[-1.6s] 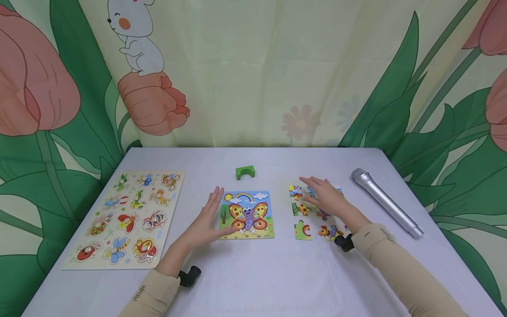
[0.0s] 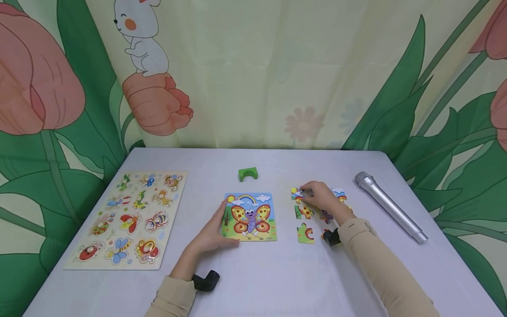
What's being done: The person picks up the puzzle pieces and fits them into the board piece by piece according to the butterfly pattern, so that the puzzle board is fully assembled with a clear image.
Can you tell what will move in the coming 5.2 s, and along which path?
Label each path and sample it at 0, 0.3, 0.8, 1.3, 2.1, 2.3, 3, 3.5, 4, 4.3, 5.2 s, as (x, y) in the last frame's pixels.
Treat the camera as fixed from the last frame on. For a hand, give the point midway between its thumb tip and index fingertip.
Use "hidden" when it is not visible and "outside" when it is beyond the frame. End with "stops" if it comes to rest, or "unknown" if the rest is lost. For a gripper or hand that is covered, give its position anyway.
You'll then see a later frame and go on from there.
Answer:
sun puzzle piece: (298, 193) (292, 192) (276, 193) (258, 199) (236, 198) stops
right hand: (303, 194) (298, 194) (281, 197) (263, 203) (243, 202) (241, 202) (240, 202) (240, 200) (260, 191) (279, 186) (322, 186)

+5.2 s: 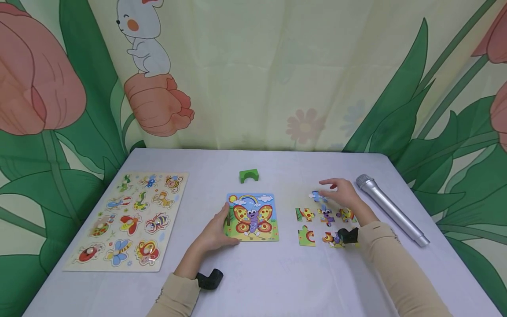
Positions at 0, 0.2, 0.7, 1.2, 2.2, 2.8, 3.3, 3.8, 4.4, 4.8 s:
rainbow puzzle piece: (318, 196) (318, 196) (319, 196) (318, 196) (303, 193) (275, 197) (255, 201) (249, 200) stops
right hand: (323, 188) (325, 191) (326, 196) (326, 196) (310, 195) (281, 199) (263, 202) (255, 203) stops

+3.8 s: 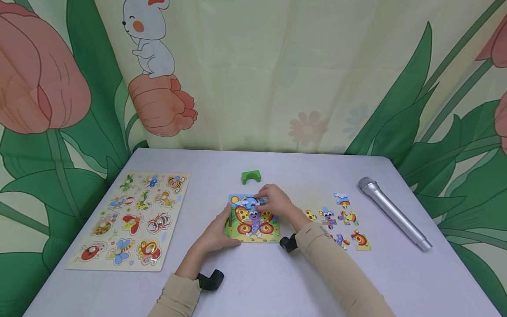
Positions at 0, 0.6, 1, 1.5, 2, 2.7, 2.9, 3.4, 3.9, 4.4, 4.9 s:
cloud and wingtip puzzle piece: (342, 199) (342, 199) (342, 199) (342, 199) (342, 199) (342, 199) (342, 199) (342, 199) (342, 200) (344, 199) (328, 199)
right hand: (257, 204) (256, 206) (256, 206) (258, 202) (276, 196) (324, 193) (334, 194) (348, 200) (349, 202) (350, 202) (335, 200)

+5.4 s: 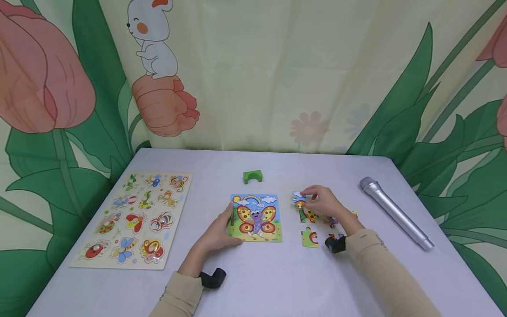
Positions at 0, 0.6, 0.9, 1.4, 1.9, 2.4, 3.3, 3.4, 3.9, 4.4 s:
cloud and wingtip puzzle piece: (299, 198) (274, 201) stops
right hand: (304, 201) (279, 205) (274, 205) (271, 206) (271, 206) (277, 205) (308, 214) (310, 215) (312, 218) (308, 217)

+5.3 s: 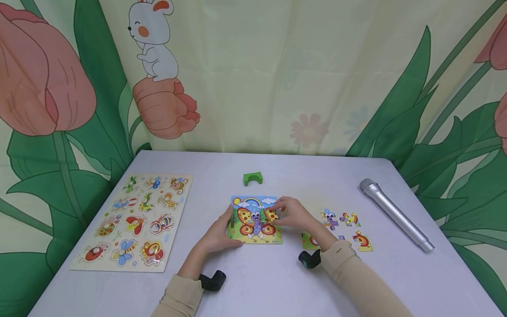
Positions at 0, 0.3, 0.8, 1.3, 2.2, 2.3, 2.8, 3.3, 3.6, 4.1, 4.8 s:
tree and wing puzzle piece: (269, 215) (259, 215) (243, 216) stops
right hand: (273, 218) (261, 218) (249, 219) (245, 219) (244, 220) (244, 220) (244, 220) (244, 220) (244, 219) (247, 214) (286, 203)

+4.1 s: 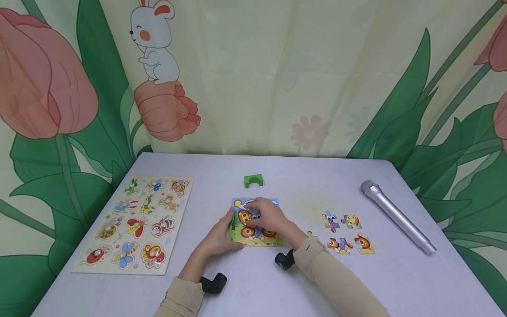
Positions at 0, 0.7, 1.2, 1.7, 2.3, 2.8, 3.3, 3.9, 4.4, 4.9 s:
butterfly face puzzle piece: (331, 221) (331, 221) (331, 221) (331, 220) (332, 222) (329, 220) (312, 217) (282, 219) (264, 220) (259, 220)
right hand: (247, 216) (287, 205) (321, 214) (334, 219) (337, 222) (334, 221) (317, 219) (286, 220) (268, 221) (261, 222)

